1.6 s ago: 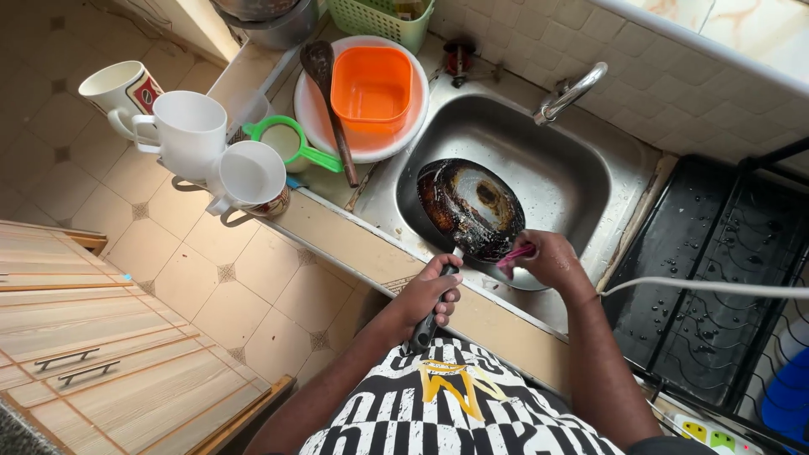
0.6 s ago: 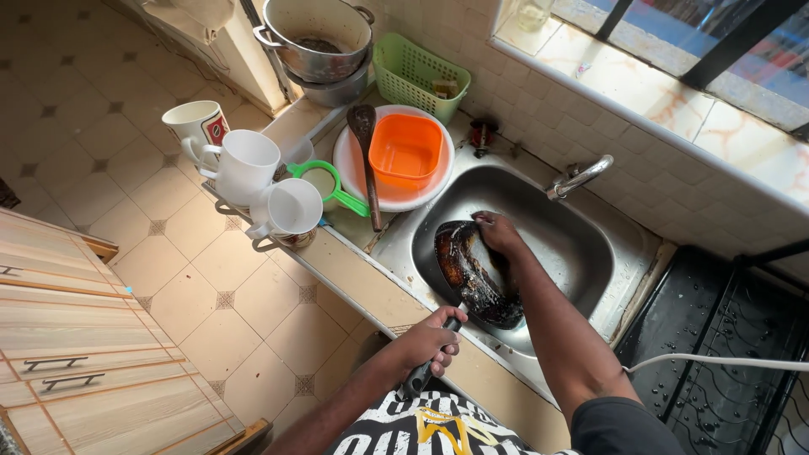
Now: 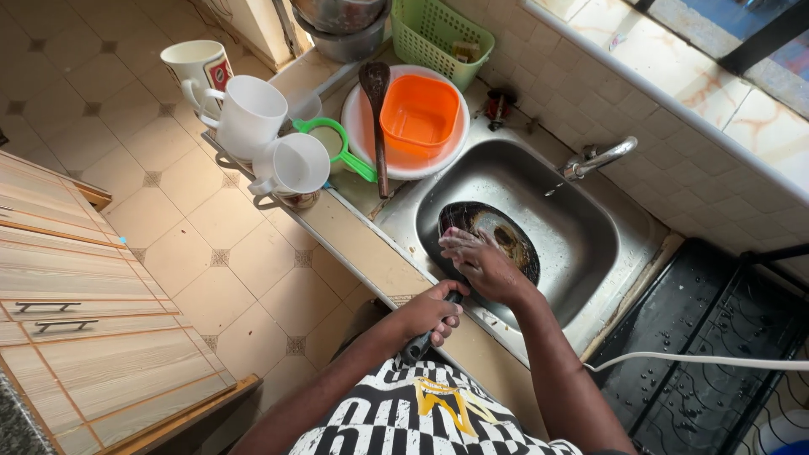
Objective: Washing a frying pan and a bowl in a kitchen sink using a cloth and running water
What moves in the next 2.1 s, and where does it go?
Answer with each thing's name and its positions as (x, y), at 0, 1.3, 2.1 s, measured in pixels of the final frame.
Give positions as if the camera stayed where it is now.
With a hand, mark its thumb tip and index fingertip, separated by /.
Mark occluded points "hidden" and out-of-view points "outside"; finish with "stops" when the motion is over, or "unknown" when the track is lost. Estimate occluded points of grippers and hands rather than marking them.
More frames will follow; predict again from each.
black frying pan: (490, 245) (492, 243) (490, 227)
pink cloth: (450, 235) (554, 303) (534, 293)
left hand: (457, 311)/(466, 293) (451, 326)/(464, 316) (388, 358)/(413, 346)
right hand: (458, 264)/(443, 262) (576, 296)/(559, 290) (549, 283)/(534, 279)

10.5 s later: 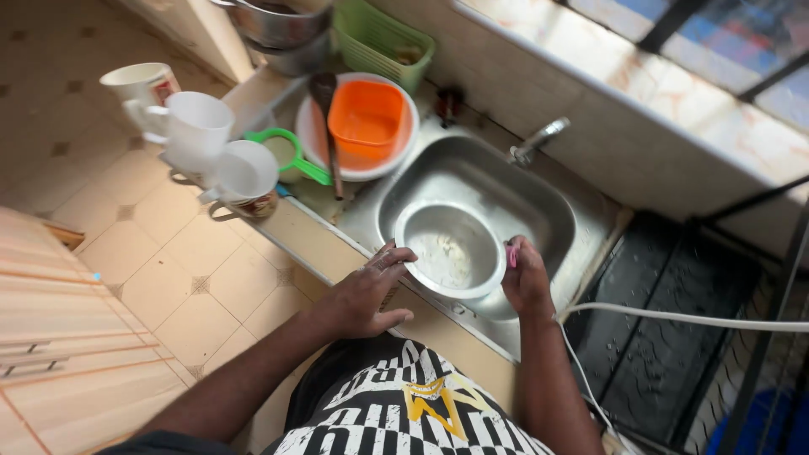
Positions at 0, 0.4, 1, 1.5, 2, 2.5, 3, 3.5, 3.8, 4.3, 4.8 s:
pink cloth: (512, 255) (518, 253) (533, 248) (537, 248) (515, 260) (516, 258) (505, 260) (498, 261) (510, 258) stops
small steel bowl: (447, 249) (463, 231) (490, 213) (504, 207) (498, 213) (506, 207) (487, 210) (475, 213) (500, 207) (483, 210) (501, 206)
chrome tap handle: (518, 154) (518, 154) (518, 154) (501, 150) (524, 141) stops
left hand: (409, 319)/(408, 279) (433, 282)/(428, 258) (446, 218)/(441, 200) (497, 165)/(494, 148) (501, 141)/(491, 162) (439, 193)/(431, 192) (434, 180)/(435, 191) (435, 177)/(435, 188) (433, 179)/(436, 192) stops
right hand: (511, 253)/(514, 251) (523, 251)/(519, 239) (511, 237)/(518, 232) (521, 234)/(523, 240) (517, 238)/(519, 242) (524, 235)/(527, 233) (511, 235)/(513, 230) (502, 239)/(504, 233) (518, 236)/(523, 230) (507, 235)/(510, 229) (517, 233)/(521, 229)

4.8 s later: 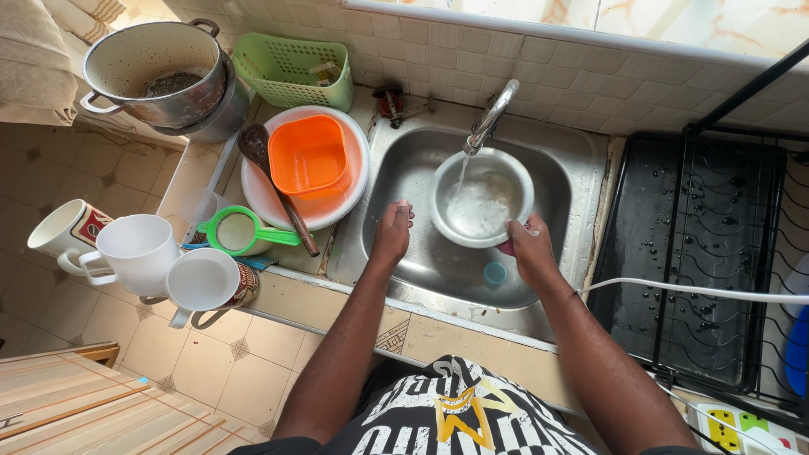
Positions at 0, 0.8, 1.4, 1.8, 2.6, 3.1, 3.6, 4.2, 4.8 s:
pink cloth: (507, 248) (503, 265) (497, 259) (519, 246) (510, 249) (507, 257) (505, 285) stops
small steel bowl: (482, 197) (460, 223) (455, 216) (499, 189) (481, 196) (470, 215) (451, 261) stops
left hand: (402, 202)/(412, 212) (400, 201)/(410, 210) (398, 195)/(400, 202) (396, 199)/(410, 210) (396, 199)/(411, 210) (394, 198)/(407, 208) (393, 197)/(409, 207) (477, 132)/(473, 142) (501, 137)/(484, 124)
right hand: (507, 221)/(511, 212) (493, 238)/(502, 227) (494, 227)/(495, 223) (524, 213)/(531, 211) (507, 219)/(513, 216) (495, 238)/(490, 238) (487, 256)/(486, 268) (491, 259)/(485, 259) (489, 260)/(492, 252)

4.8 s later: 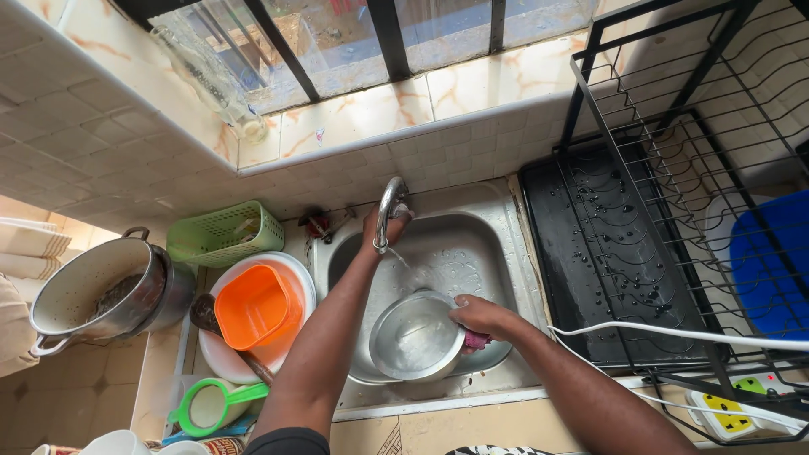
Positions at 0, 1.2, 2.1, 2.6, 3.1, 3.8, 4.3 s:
pink cloth: (475, 339) (462, 320) (450, 326) (435, 315) hidden hidden hidden
small steel bowl: (417, 336) (405, 304) (373, 295) (359, 327) (360, 376) (356, 407) (358, 408)
left hand: (411, 210)/(396, 204) (372, 317)/(367, 296) (373, 313)/(386, 290) (343, 347)/(351, 322) (339, 421)/(326, 369) (329, 449)/(317, 389) (327, 449)/(319, 388)
right hand: (451, 318)/(456, 308) (441, 296)/(443, 300) (446, 329)/(445, 316) (437, 323)/(438, 312) (365, 413)/(361, 411) outside outside/(364, 445)

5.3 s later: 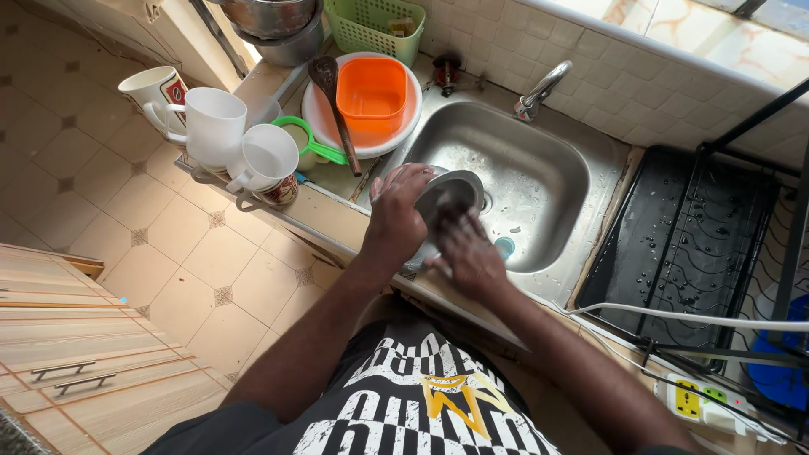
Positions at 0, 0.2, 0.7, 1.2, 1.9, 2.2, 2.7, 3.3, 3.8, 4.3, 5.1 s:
pink cloth: (450, 211) (455, 204) (438, 240) (444, 228) (458, 200) (454, 216) (446, 247) (465, 215) (471, 205) (446, 245) (444, 235)
small steel bowl: (442, 210) (443, 210) (442, 220) (443, 220) (448, 216) (449, 219) (454, 211) (460, 210) (456, 216) (458, 214) (439, 228)
left hand: (403, 211)/(438, 179) (412, 199)/(439, 165) (405, 220)/(435, 190) (416, 201)/(452, 180) (408, 212)/(438, 184) (406, 220)/(436, 187) (408, 218)/(438, 186) (420, 200)/(461, 167) (413, 211)/(453, 176) (410, 216)/(448, 180) (418, 201)/(460, 188)
right hand: (419, 265)/(435, 235) (419, 258)/(439, 217) (411, 278)/(423, 262) (423, 271)/(429, 243) (464, 249)/(448, 223) (411, 297)/(395, 247) (409, 289)/(416, 249) (425, 270)/(444, 234) (446, 251)/(457, 224) (418, 286)/(432, 244) (409, 290)/(432, 262)

